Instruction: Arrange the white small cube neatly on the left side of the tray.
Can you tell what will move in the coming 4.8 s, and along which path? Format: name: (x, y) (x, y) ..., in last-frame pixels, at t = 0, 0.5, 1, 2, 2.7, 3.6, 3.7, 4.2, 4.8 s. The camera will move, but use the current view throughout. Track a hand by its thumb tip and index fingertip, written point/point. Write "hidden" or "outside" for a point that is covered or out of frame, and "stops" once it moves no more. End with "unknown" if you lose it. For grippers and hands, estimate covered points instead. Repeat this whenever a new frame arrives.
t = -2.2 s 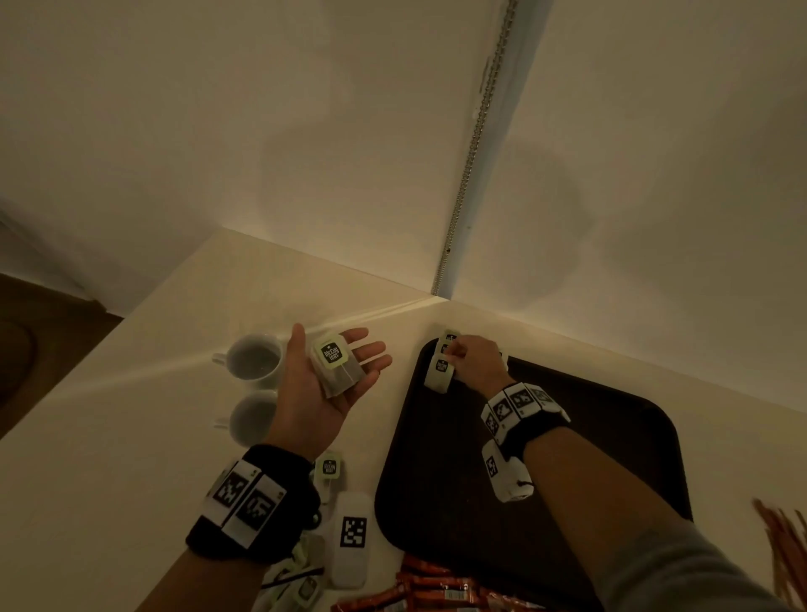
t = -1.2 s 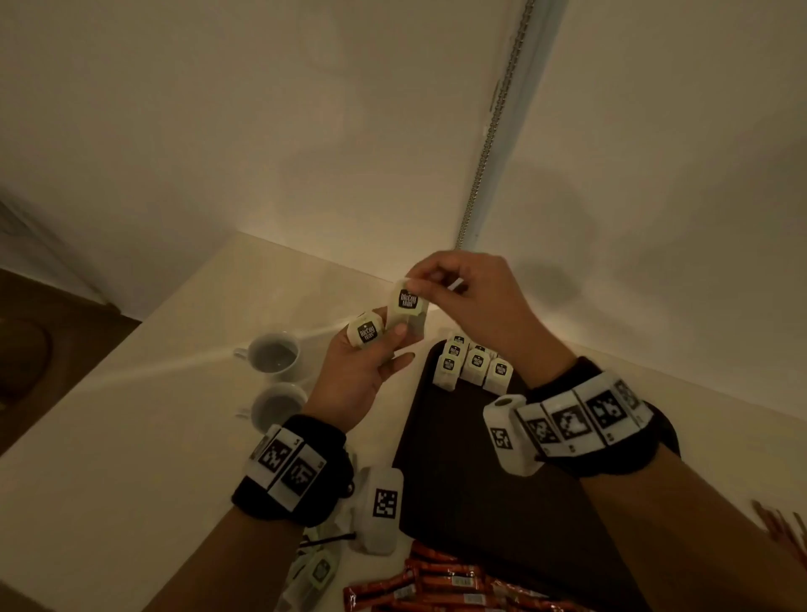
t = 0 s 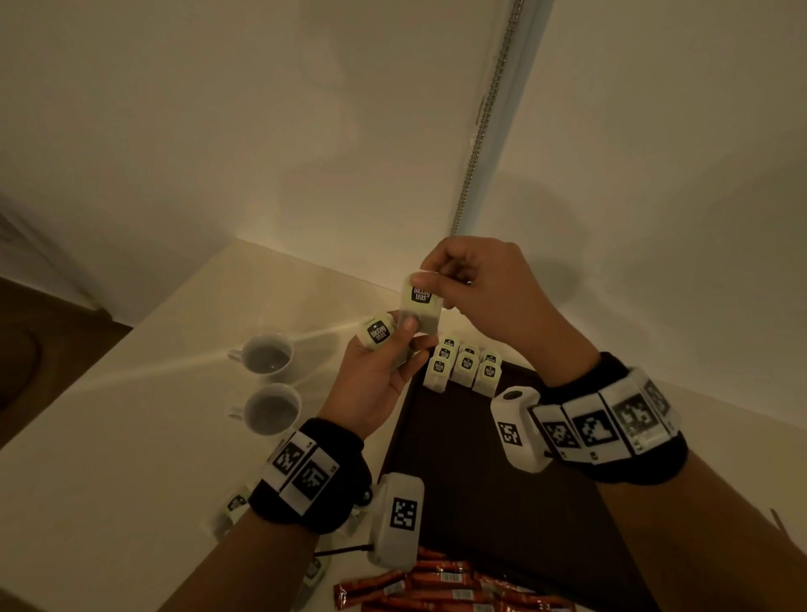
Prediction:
white tea bag with green tag: (421, 302) (461, 389) (460, 383) stops
white tea bag with green tag: (378, 333) (345, 356) (349, 359) (398, 300) (408, 306) (433, 308) (434, 305) (472, 349) (483, 391)
left hand: (410, 320)/(416, 312) (332, 316)/(368, 321) (337, 326)/(370, 332) (425, 332)/(419, 307) (407, 322)/(418, 308) (416, 320)/(428, 314) (411, 313)/(428, 308) (379, 369)/(383, 354) (205, 521)/(226, 519)
right hand: (409, 276)/(420, 278) (463, 376)/(459, 371) (469, 371)/(469, 370) (390, 280)/(397, 276) (398, 280)/(393, 262) (432, 286)/(430, 285) (436, 281)/(434, 281) (479, 336)/(466, 328) (495, 381)/(494, 376)

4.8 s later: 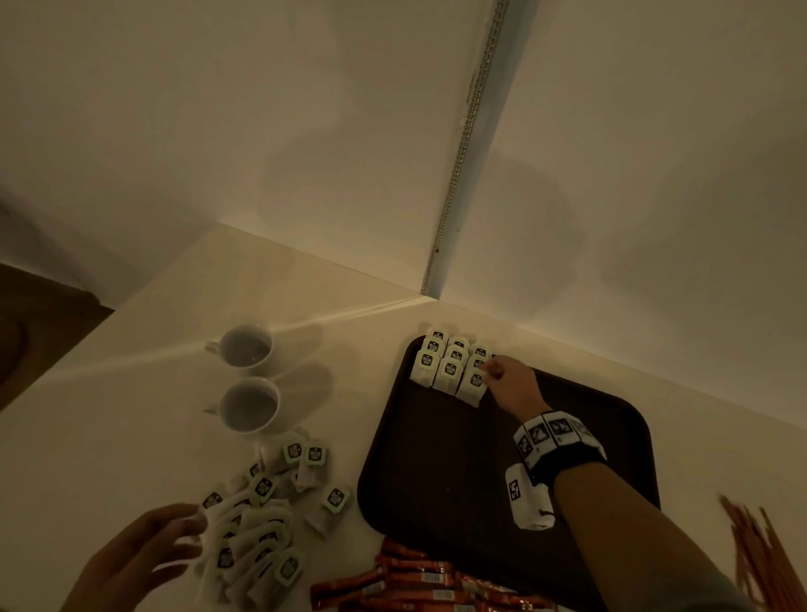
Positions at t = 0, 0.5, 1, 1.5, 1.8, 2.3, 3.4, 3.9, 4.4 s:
white tea bag with green tag: hidden hidden (303, 455) (299, 438) (292, 429) (341, 392) (348, 366) (372, 363) (385, 333)
white tea bag with green tag: hidden hidden hidden hidden hidden (310, 390) (328, 394) (330, 372) (345, 363)
left hand: (175, 522)/(198, 520) (154, 552)/(179, 544) outside/(133, 610) (190, 516)/(186, 494) (298, 460)/(321, 413) (347, 409)/(356, 371) (385, 381)/(390, 364) (375, 362)/(379, 350) (389, 353)/(391, 336)
right hand: (485, 375)/(484, 370) (377, 406)/(374, 384) (309, 476)/(296, 433) (305, 430)/(300, 428) (294, 431)/(288, 427) (335, 357)/(330, 351) (343, 325)/(348, 319) (362, 328)/(368, 328) (387, 302)/(387, 301)

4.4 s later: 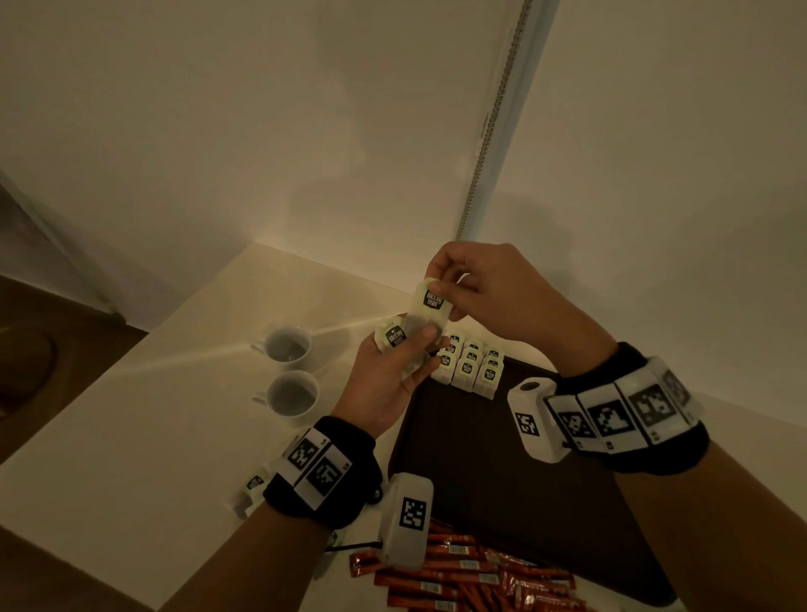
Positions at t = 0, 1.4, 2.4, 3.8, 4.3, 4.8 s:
white tea bag with green tag: (430, 307) (440, 378) stops
white tea bag with green tag: (393, 337) (362, 346) (423, 305) (436, 292) (462, 351) (462, 390)
white tea bag with green tag: hidden hidden (390, 323) (396, 321) (366, 348) (371, 344)
left hand: (429, 327)/(429, 316) (327, 314)/(386, 331) (416, 319)/(424, 311) (425, 313)/(430, 303) (350, 309)/(390, 316) (347, 308)/(400, 322)
right hand: (428, 286)/(429, 285) (451, 363)/(447, 365) (413, 284)/(415, 279) (431, 266)/(435, 268) (464, 336)/(459, 332) (470, 376)/(469, 376)

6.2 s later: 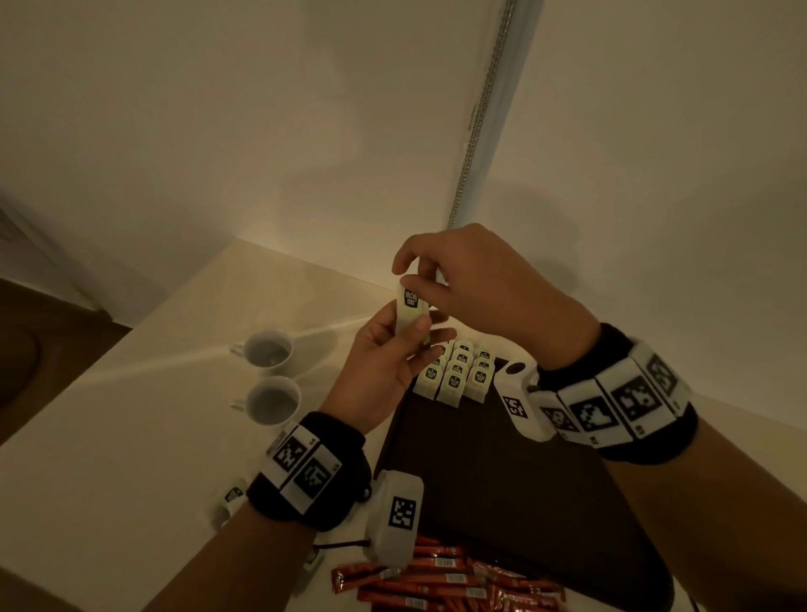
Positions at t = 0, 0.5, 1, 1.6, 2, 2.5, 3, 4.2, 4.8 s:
white tea bag with green tag: (411, 308) (414, 303) (427, 301) (472, 421) (476, 398) stops
white tea bag with green tag: hidden hidden hidden hidden hidden (347, 497) (342, 500) (347, 415) (378, 361)
left hand: (422, 320)/(434, 309) (407, 325)/(420, 311) (412, 320)/(426, 306) (242, 495)/(255, 492) (179, 571)/(194, 572) (198, 573)/(210, 564) (294, 499)/(295, 483) (351, 442)/(358, 422) (390, 381)/(386, 362)
right hand: (400, 274)/(392, 266) (416, 270)/(409, 270) (435, 274)/(432, 276) (481, 409)/(476, 405) (487, 385)/(485, 383) (387, 435)/(385, 423) (349, 483)/(343, 479) (347, 433)/(334, 415) (386, 339)/(387, 335)

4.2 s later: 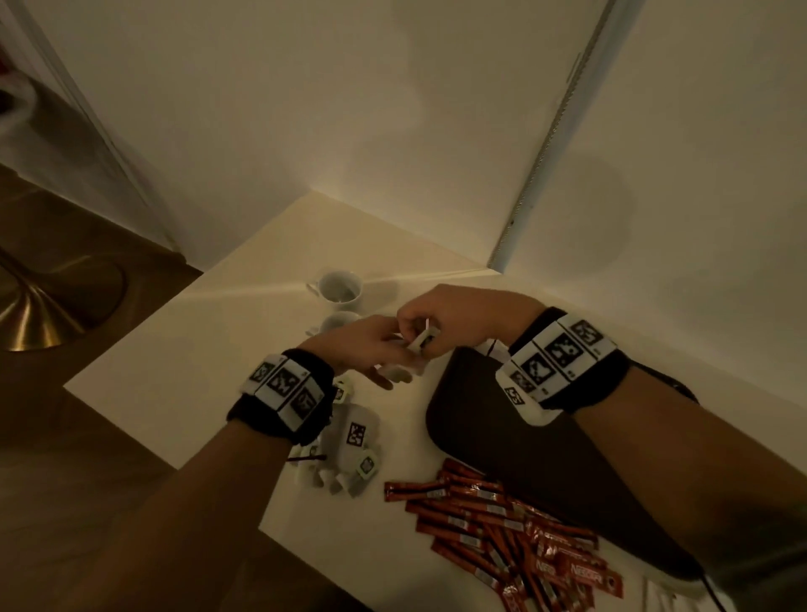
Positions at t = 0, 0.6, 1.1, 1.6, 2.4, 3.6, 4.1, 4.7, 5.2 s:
white tea bag with green tag: (424, 338) (467, 285) (473, 275) (495, 272) (476, 246) (502, 245) (509, 270) (481, 345) (483, 341)
white tea bag with green tag: hidden (432, 305) (442, 297) (446, 283) (427, 266) (464, 274) (443, 293) (409, 285) (432, 288)
left hand: (424, 364)/(430, 350) (470, 309)/(466, 294) (471, 287)/(477, 279) (475, 282)/(478, 275) (457, 253)/(457, 252) (497, 268)/(502, 260) (431, 254)/(456, 269) (380, 256)/(425, 270) (397, 252)/(452, 286)
right hand: (420, 356)/(410, 340) (474, 267)/(474, 264) (466, 237)/(500, 265) (473, 237)/(476, 249) (476, 244)/(484, 245) (495, 218)/(486, 208) (517, 254)/(512, 250) (488, 338)/(488, 338) (465, 276)/(467, 270)

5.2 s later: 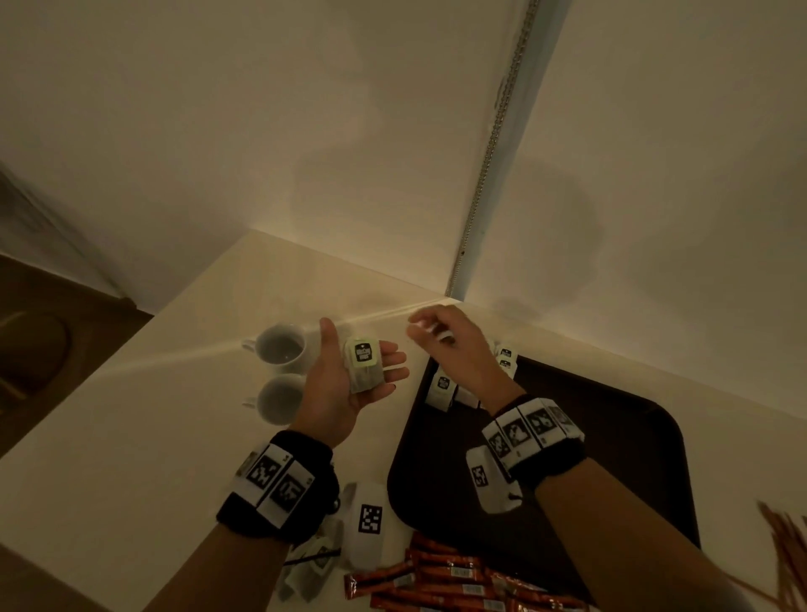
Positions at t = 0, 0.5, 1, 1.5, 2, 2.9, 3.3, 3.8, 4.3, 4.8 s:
white tea bag with green tag: (363, 362) (410, 318) (422, 306) (432, 323) (435, 307) (473, 413) (466, 404) stops
white tea bag with green tag: hidden (375, 341) (389, 336) (398, 340) (396, 351) (351, 365) (350, 366) (386, 359) (424, 308) (425, 314)
left hand: (325, 318)/(394, 347) (396, 320)/(410, 310) (429, 319)/(428, 307) (433, 324)/(440, 301) (417, 320)/(437, 305) (331, 315)/(376, 324) (328, 320)/(378, 328) (339, 305)/(414, 319) (458, 334)/(438, 284) (426, 331)/(429, 298)
right hand: (408, 330)/(411, 322) (412, 294)/(409, 291) (409, 262)/(453, 293) (425, 271)/(468, 309) (437, 255)/(447, 285) (480, 396)/(473, 389) (478, 390)/(478, 390) (431, 315)/(426, 310) (408, 274)/(413, 269) (412, 271)/(409, 271)

